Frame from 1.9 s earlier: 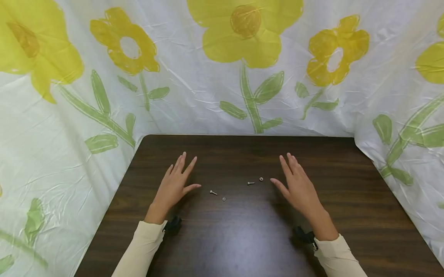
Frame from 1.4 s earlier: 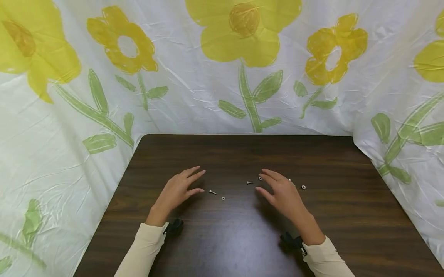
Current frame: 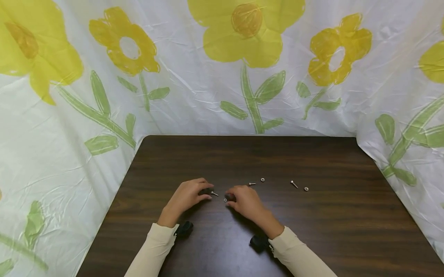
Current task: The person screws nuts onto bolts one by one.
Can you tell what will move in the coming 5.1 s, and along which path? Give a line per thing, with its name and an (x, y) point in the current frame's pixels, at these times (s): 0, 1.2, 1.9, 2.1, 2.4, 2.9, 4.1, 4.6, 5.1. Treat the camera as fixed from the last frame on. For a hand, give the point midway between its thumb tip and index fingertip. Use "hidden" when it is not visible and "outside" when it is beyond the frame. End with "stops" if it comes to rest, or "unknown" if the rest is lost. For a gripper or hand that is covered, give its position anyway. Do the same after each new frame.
silver bolt: (215, 194) (215, 194) (215, 194) (213, 193) (214, 192) (216, 189) (242, 175) (243, 174) (246, 172)
small silver nut: (225, 200) hidden hidden hidden hidden (230, 194) (247, 175) (248, 175) (251, 172)
left hand: (209, 193) (210, 194) (210, 194) (209, 194) (209, 194) (211, 190) (234, 177) (236, 176) (240, 174)
right hand: (222, 200) (222, 201) (225, 202) (225, 202) (226, 201) (229, 194) (246, 176) (247, 177) (249, 173)

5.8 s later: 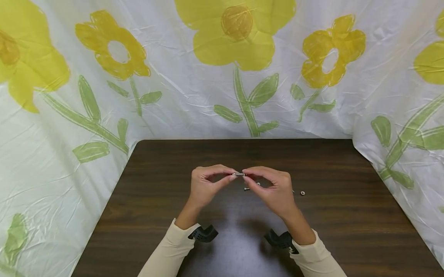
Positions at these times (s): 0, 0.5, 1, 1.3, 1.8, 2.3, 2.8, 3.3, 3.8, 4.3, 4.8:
right hand: (242, 177) (242, 176) (242, 174) (242, 175) (242, 176) (242, 178) (246, 180) (249, 182) (248, 168) (244, 177) (244, 178)

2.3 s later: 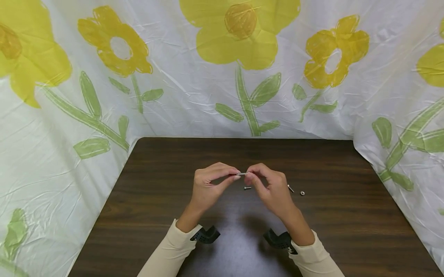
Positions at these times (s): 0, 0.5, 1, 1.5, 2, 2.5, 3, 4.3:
right hand: (243, 177) (247, 179) (250, 181) (249, 168) (245, 176) stops

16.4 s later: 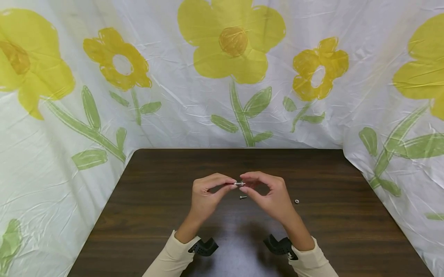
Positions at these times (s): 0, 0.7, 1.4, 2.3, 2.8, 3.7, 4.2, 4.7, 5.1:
right hand: (239, 184) (239, 188) (239, 186) (239, 188) (239, 183) (238, 188) (238, 192) stops

